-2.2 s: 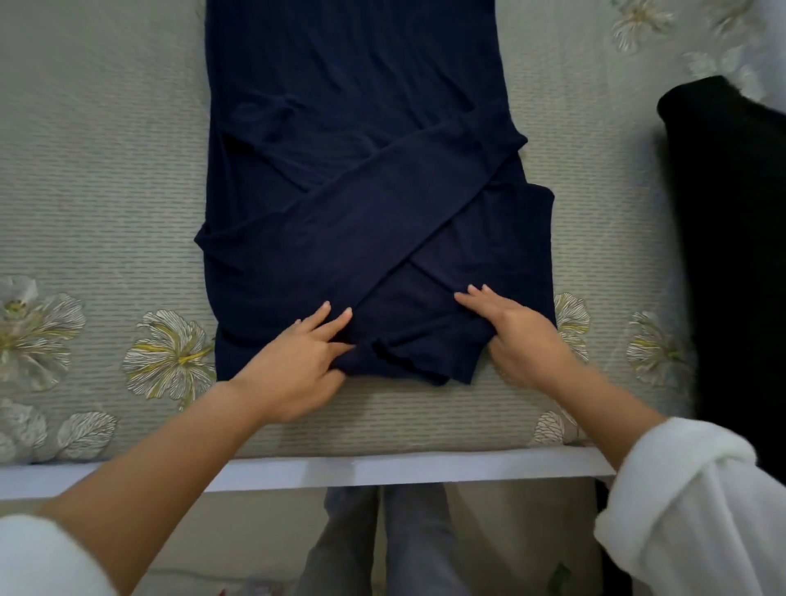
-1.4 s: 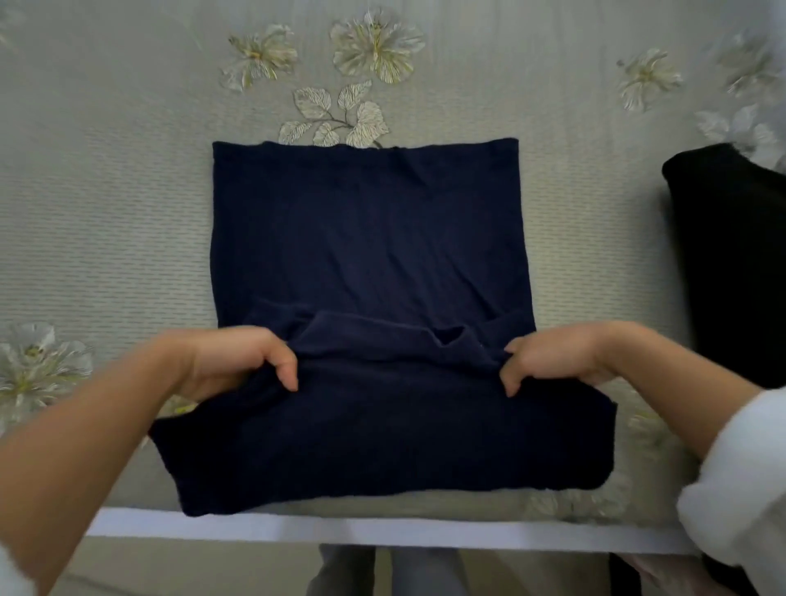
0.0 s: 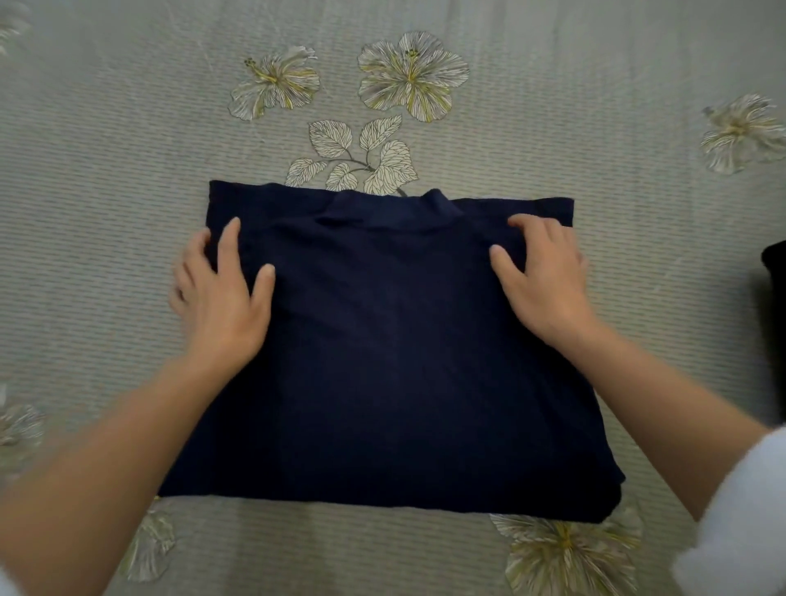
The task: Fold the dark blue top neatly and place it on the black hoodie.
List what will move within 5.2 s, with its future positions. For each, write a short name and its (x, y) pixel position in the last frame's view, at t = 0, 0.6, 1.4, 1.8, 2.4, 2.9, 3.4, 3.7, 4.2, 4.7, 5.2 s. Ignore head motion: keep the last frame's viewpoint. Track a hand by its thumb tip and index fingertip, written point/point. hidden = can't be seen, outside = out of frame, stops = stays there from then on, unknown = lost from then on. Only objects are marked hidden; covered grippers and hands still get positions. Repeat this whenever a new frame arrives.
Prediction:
dark blue top: (393, 350) (388, 346) (389, 351) (311, 351) (296, 347) (284, 342) (265, 334) (273, 363) (391, 411) (402, 418) (613, 557)
left hand: (269, 268)/(231, 222) (195, 395)/(175, 398) (437, 447)/(424, 388) (233, 360)/(283, 349) (201, 422)/(198, 384) (156, 414)/(161, 389) (166, 417)/(165, 397) (205, 477)/(206, 469) (343, 340)/(320, 284) (296, 359)/(284, 337) (473, 425)/(481, 371)
right hand: (496, 245)/(509, 220) (546, 379)/(574, 396) (577, 426)/(537, 407) (345, 342)/(352, 244) (252, 296)/(271, 287) (168, 240)/(175, 227) (315, 377)/(351, 383) (352, 434)/(349, 420) (515, 450)/(596, 462) (471, 507)/(489, 502) outside

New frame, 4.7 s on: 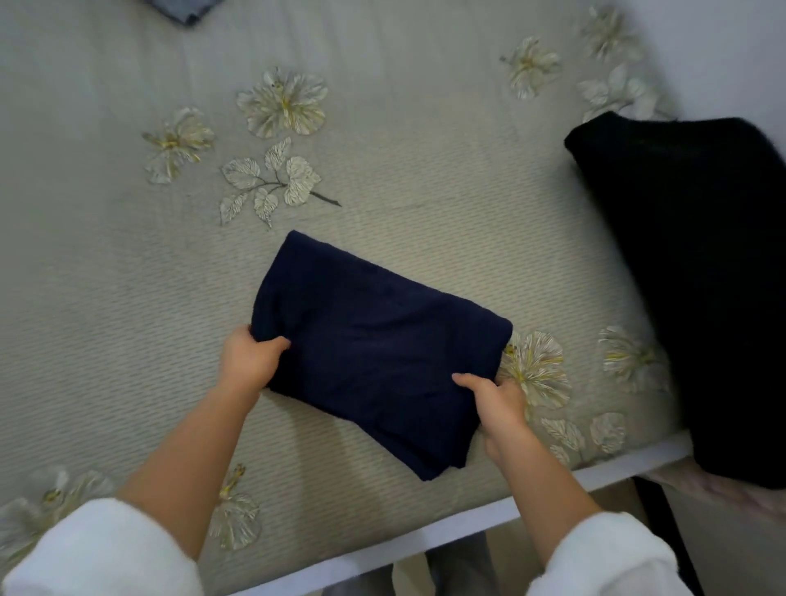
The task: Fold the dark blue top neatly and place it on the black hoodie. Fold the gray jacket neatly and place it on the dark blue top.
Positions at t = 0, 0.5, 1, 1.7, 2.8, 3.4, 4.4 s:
dark blue top: (383, 348) (462, 341) (649, 288) (613, 306) hidden hidden hidden
left hand: (289, 338)/(272, 329) (415, 303)/(407, 272) outside (743, 306)/(739, 252) outside unknown
right hand: (451, 379)/(464, 374) (639, 365)/(651, 357) outside (778, 373)/outside outside unknown

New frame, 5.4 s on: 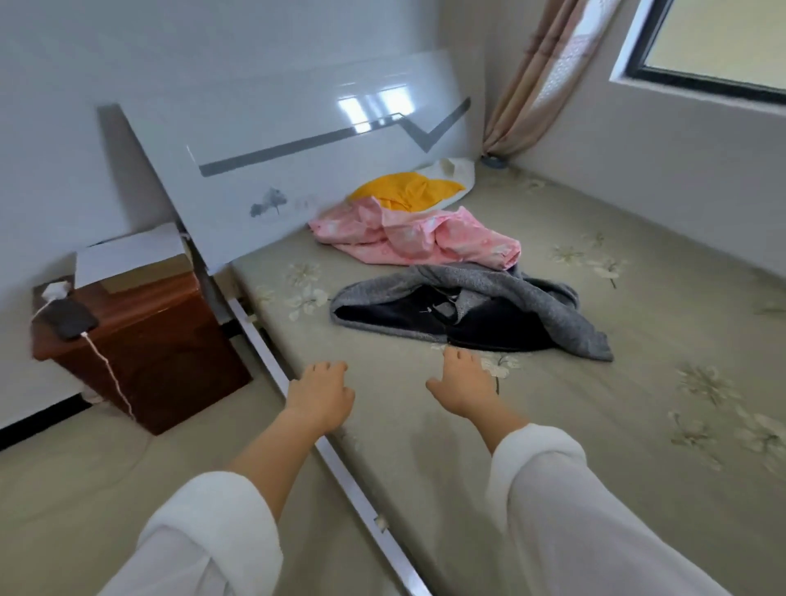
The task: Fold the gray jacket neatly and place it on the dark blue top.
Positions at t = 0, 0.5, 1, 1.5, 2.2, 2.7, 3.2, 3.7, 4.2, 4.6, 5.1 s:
gray knit hooded jacket: (469, 307) (469, 307) (469, 307) (465, 311) (452, 297) (501, 367) (604, 408) (695, 318) (702, 361) (588, 477) (583, 443)
left hand: (345, 380)/(343, 358) (383, 301)/(385, 295) (397, 278)/(402, 270) (432, 291)/(437, 284) (423, 271)/(420, 273) (460, 295)/(465, 291) (552, 246)/(557, 247) (636, 161)/(625, 163) (557, 269)/(554, 264) (468, 456)/(451, 455) (564, 425)/(572, 432)
right hand: (428, 377)/(445, 354) (446, 320)/(460, 318) (439, 319)/(450, 327) (448, 332)/(449, 347) (473, 342)/(476, 340) (605, 379)/(613, 376) outside outside outside outside (631, 459)/(633, 435)

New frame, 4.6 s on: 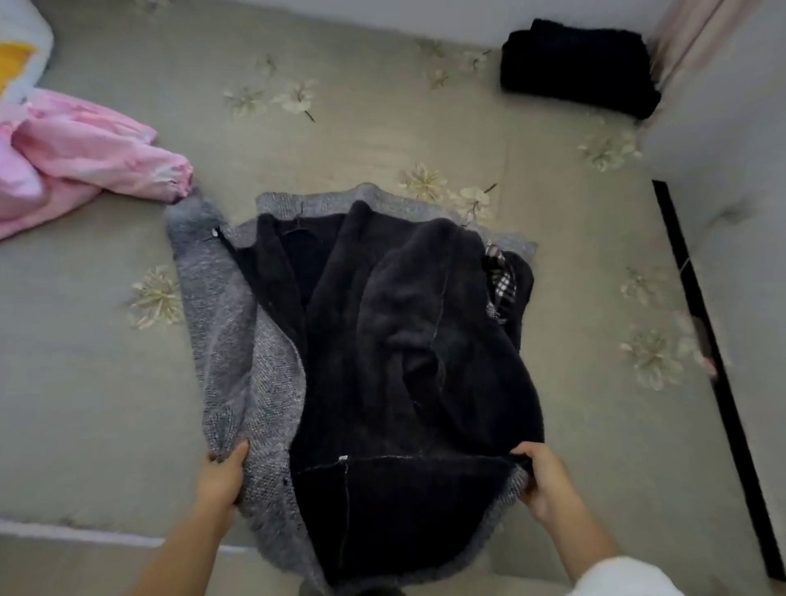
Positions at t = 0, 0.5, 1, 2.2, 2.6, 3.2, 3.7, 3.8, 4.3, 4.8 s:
gray knit hooded jacket: (362, 369) (343, 334) (335, 317) (351, 315) (351, 309) (325, 300) (315, 297) (327, 298) (357, 299) (360, 277)
left hand: (247, 444)/(234, 452) (321, 329)/(333, 329) (367, 353)/(342, 346) (387, 291)/(374, 263) (374, 262)/(379, 238) (244, 266)/(226, 259) (250, 185)/(249, 181) (285, 150)/(283, 146) (297, 224)/(300, 236) (287, 170)/(294, 172)
right hand: (509, 455)/(505, 453) (384, 327)/(377, 298) (446, 296)/(458, 284) (412, 249)/(429, 229) (420, 225)/(434, 212) (294, 274)/(295, 251) (333, 250)/(330, 239) (353, 234)/(347, 227) (351, 239)/(355, 252) (373, 189)/(370, 179)

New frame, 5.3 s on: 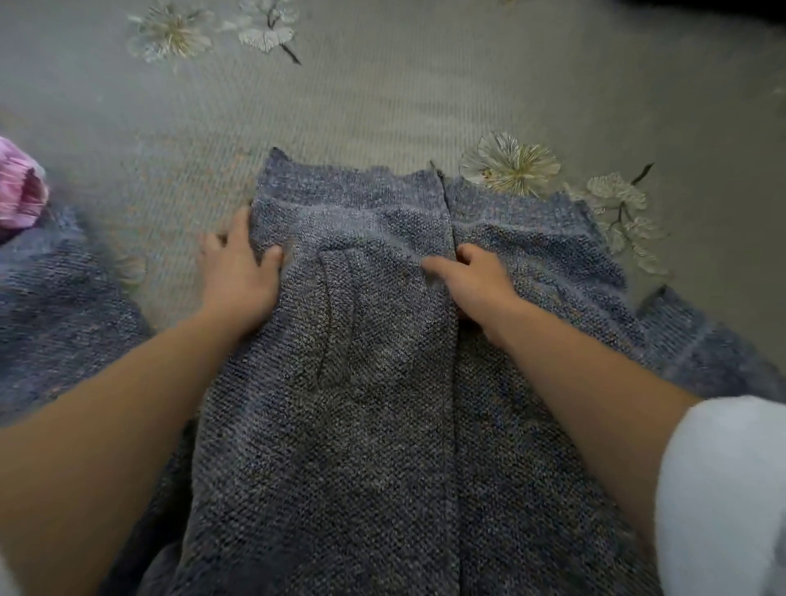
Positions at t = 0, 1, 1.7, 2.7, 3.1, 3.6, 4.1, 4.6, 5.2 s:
gray knit hooded jacket: (430, 406) (441, 553) outside outside (458, 548) (458, 589) (487, 575) outside outside
left hand: (279, 245)/(245, 209) outside outside outside outside outside outside outside outside
right hand: (420, 254)/(436, 265) outside outside outside outside outside outside outside outside

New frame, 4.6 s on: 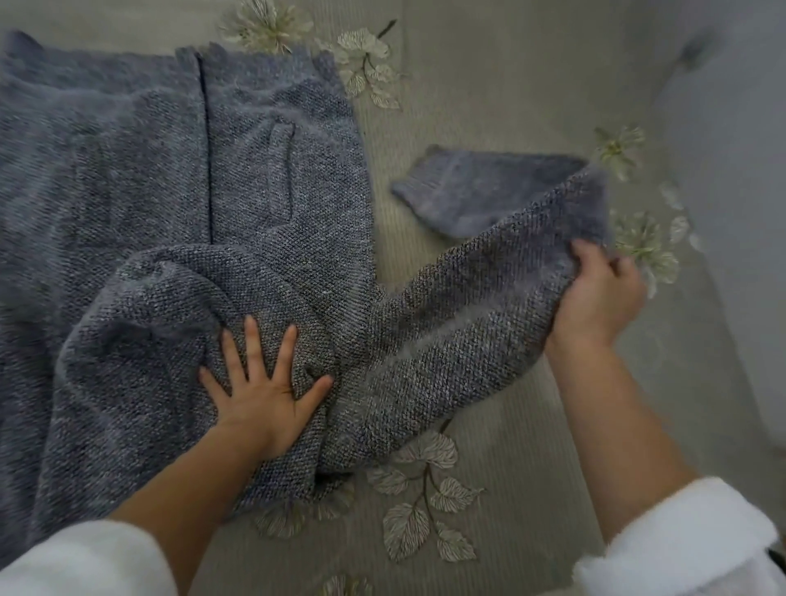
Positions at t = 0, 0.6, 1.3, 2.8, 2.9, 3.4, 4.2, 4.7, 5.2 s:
gray knit hooded jacket: (209, 270) (204, 280) (192, 297) (213, 285) (214, 289) (271, 289) (214, 276) (123, 301) (172, 293)
left hand: (332, 376)/(288, 322) (338, 376)/(291, 323) (76, 248)/(113, 273) (193, 223)/(179, 176) (194, 229)/(181, 188) outside outside outside (51, 408)/(2, 364)
right hand: (567, 244)/(574, 249) (581, 331)/(548, 315) (215, 323)/(208, 258) (249, 291)/(257, 241) (245, 283)/(264, 244) (33, 365)/(34, 305) outside (90, 291)/(93, 301) (34, 275)/(56, 181)

